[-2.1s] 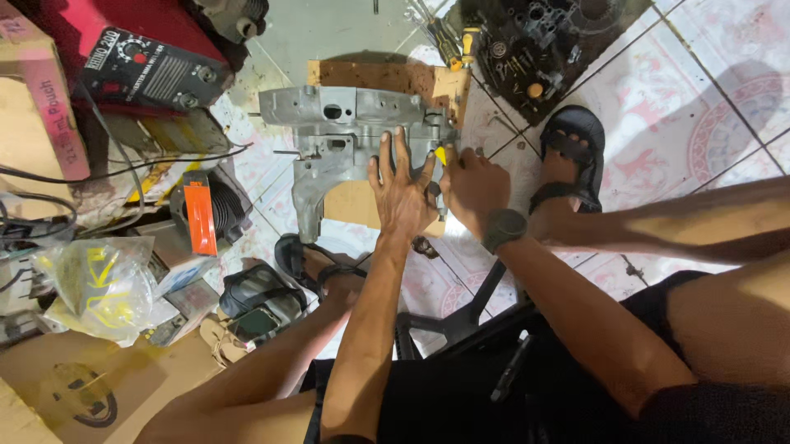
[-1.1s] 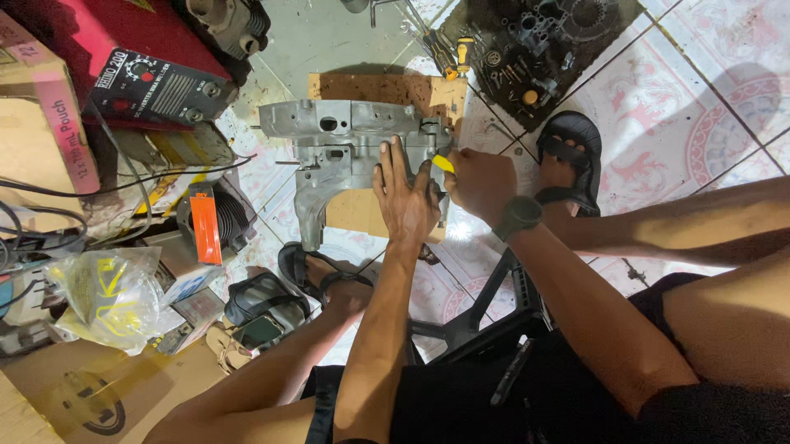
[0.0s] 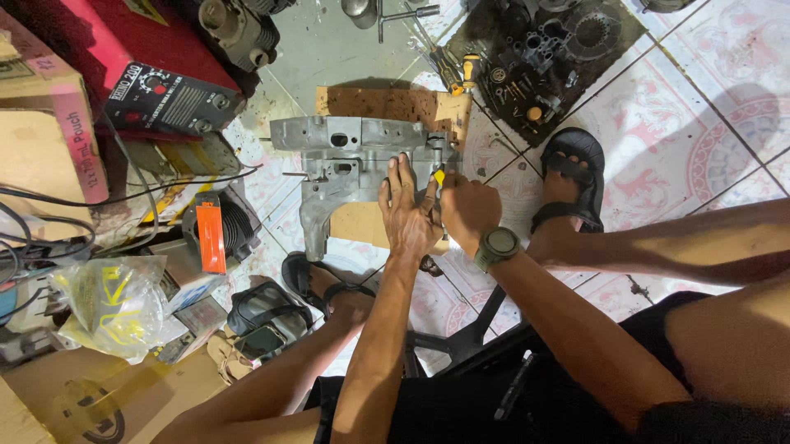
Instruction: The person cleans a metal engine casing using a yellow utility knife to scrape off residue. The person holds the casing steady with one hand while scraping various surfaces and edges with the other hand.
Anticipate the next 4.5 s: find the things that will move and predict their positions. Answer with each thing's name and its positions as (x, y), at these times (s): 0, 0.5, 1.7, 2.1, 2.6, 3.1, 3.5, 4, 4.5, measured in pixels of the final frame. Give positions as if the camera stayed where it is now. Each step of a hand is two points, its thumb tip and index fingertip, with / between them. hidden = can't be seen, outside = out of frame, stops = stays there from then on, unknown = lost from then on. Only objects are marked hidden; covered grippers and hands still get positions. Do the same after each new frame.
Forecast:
yellow utility knife: (439, 178) (439, 176) (449, 173) (463, 168) (483, 147) (497, 130) (489, 135) (475, 162) (480, 163)
left hand: (431, 201)/(439, 178) (436, 199)/(438, 178) (435, 201)/(438, 174) (442, 207)/(436, 173) (447, 209)/(435, 168) (467, 218)/(457, 169) (425, 240)/(426, 246) (353, 182)/(311, 163) (382, 184)/(334, 157)
right hand: (445, 192)/(454, 175) (444, 194)/(451, 175) (450, 186)/(461, 178) (463, 180)/(471, 167) (482, 157)/(492, 148) (502, 138)/(507, 135) (496, 145)/(500, 138) (487, 155)/(488, 153) (494, 168)/(487, 156)

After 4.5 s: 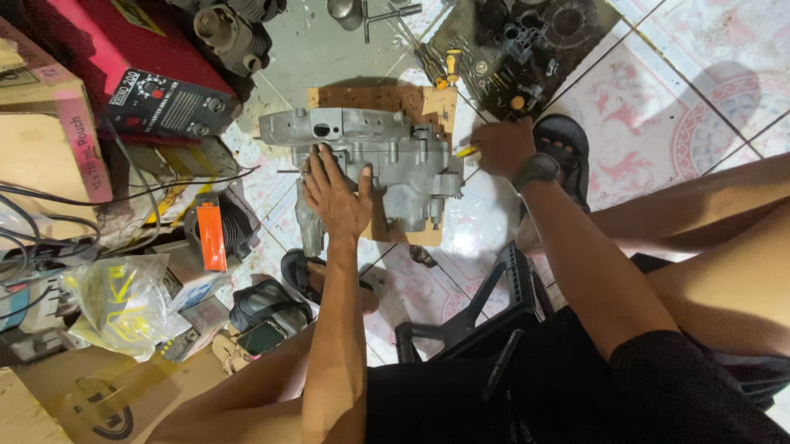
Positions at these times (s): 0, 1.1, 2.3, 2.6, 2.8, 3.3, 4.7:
yellow utility knife: (468, 152) (446, 161) (424, 189) (405, 193) stops
left hand: (370, 173)/(322, 149) (368, 173)/(322, 149) (360, 183)/(322, 151) (362, 186)/(323, 152) (362, 185)/(323, 151) (362, 185)/(322, 151) (353, 192)/(317, 155)
right hand: (481, 156)/(474, 144) (453, 168)/(454, 167) (431, 200)/(423, 190) (415, 206)/(411, 195) (415, 210)/(412, 196) (415, 206)/(412, 196) (411, 204)/(416, 196)

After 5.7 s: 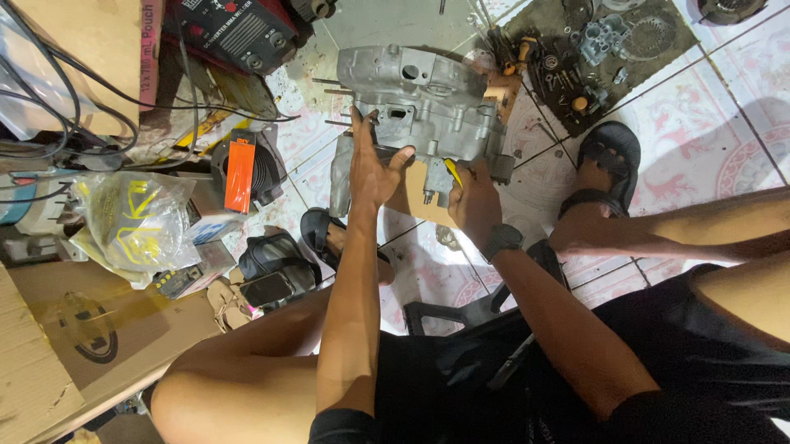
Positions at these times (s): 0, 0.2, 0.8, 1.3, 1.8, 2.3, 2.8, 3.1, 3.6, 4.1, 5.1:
right hand: (458, 181)/(457, 170) (458, 181)/(458, 169) (460, 183)/(459, 171) (460, 180)/(462, 167) (465, 185)/(468, 169) (454, 185)/(460, 175) (445, 186)/(451, 179) (443, 191)/(450, 181) (447, 189)/(453, 182) stops

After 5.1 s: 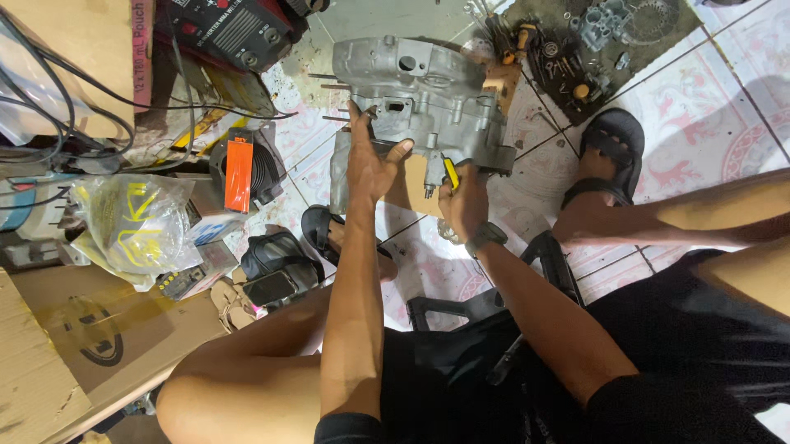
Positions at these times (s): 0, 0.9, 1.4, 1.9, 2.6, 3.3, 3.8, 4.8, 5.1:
yellow utility knife: (451, 173) (424, 174) (426, 170) (430, 168) (434, 164) (488, 158) (495, 148) (491, 150) (482, 155)
left hand: (410, 140)/(373, 108) (393, 134)/(372, 111) (392, 134)/(372, 108) (385, 138)/(374, 109) (385, 133)/(373, 106) (430, 177)/(397, 149) (419, 187)/(424, 160) (407, 188)/(380, 168) (420, 183)/(412, 150)
right hand: (451, 183)/(455, 174) (422, 186)/(431, 178) (423, 176)/(431, 174) (427, 179)/(434, 172) (433, 174)/(439, 168) (492, 167)/(496, 160) (503, 157)/(504, 151) (497, 160)/(501, 153) (488, 163)/(491, 155)

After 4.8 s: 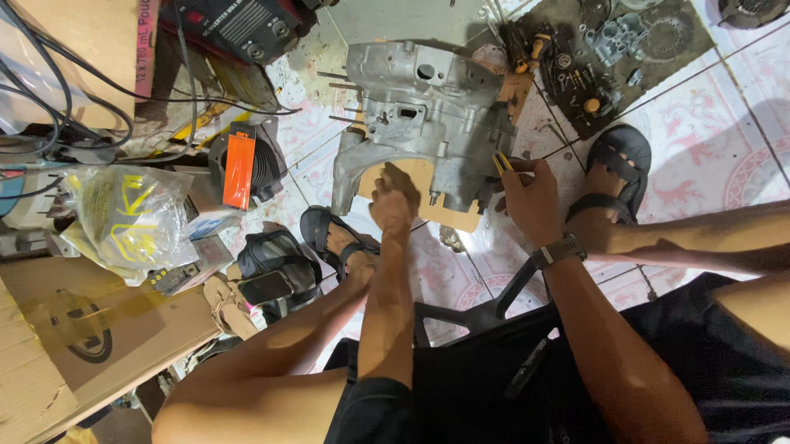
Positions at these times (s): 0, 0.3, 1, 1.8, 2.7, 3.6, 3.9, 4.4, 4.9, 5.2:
grey metal engine casing: (423, 117) (422, 118) (423, 118) (424, 121) (425, 125) (423, 122) (416, 118) (422, 122) (411, 129) (411, 133)
yellow utility knife: (502, 164) (493, 168) (437, 177) (424, 171) (412, 189) (408, 157) (516, 79) (494, 63) (466, 49) (453, 41)
left hand: (410, 193)/(384, 171) (424, 189)/(419, 155) (400, 176)/(394, 177) (423, 166)/(385, 151) (381, 170)/(363, 154) (361, 145)/(353, 128) (368, 82)/(335, 49) (380, 84)/(359, 89) (360, 97)/(344, 110) (360, 111)/(342, 127)
right hand: (509, 174)/(512, 167) (499, 177)/(502, 168) (434, 188)/(444, 181) (422, 180)/(426, 177) (406, 197)/(412, 192) (408, 169)/(411, 148) (467, 94)/(516, 74) (451, 89)/(499, 57) (429, 91)/(469, 62) (418, 85)/(458, 55)

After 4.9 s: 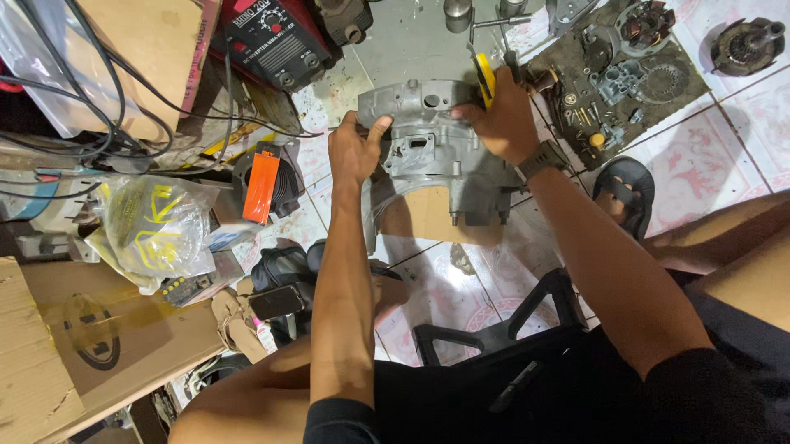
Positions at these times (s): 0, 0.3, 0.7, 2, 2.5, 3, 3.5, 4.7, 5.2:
yellow utility knife: (485, 78) (474, 72) (462, 75) (477, 169) (478, 168) (469, 179) (440, 211) (437, 223) (437, 221)
left hand: (387, 117)/(371, 129) (386, 129)/(367, 145) (384, 154)/(368, 166) (364, 202)/(353, 183) (391, 203)/(396, 174) (394, 206)/(398, 182) (422, 211)/(395, 193) (413, 206)/(403, 192) (412, 206)/(403, 193)
right hand: (451, 114)/(487, 90) (441, 108)/(477, 84) (434, 116)/(470, 89) (476, 180)/(493, 164) (477, 181)/(494, 162) (471, 180)/(480, 162) (444, 212)/(442, 215) (421, 214)/(422, 200) (422, 212)/(422, 202)

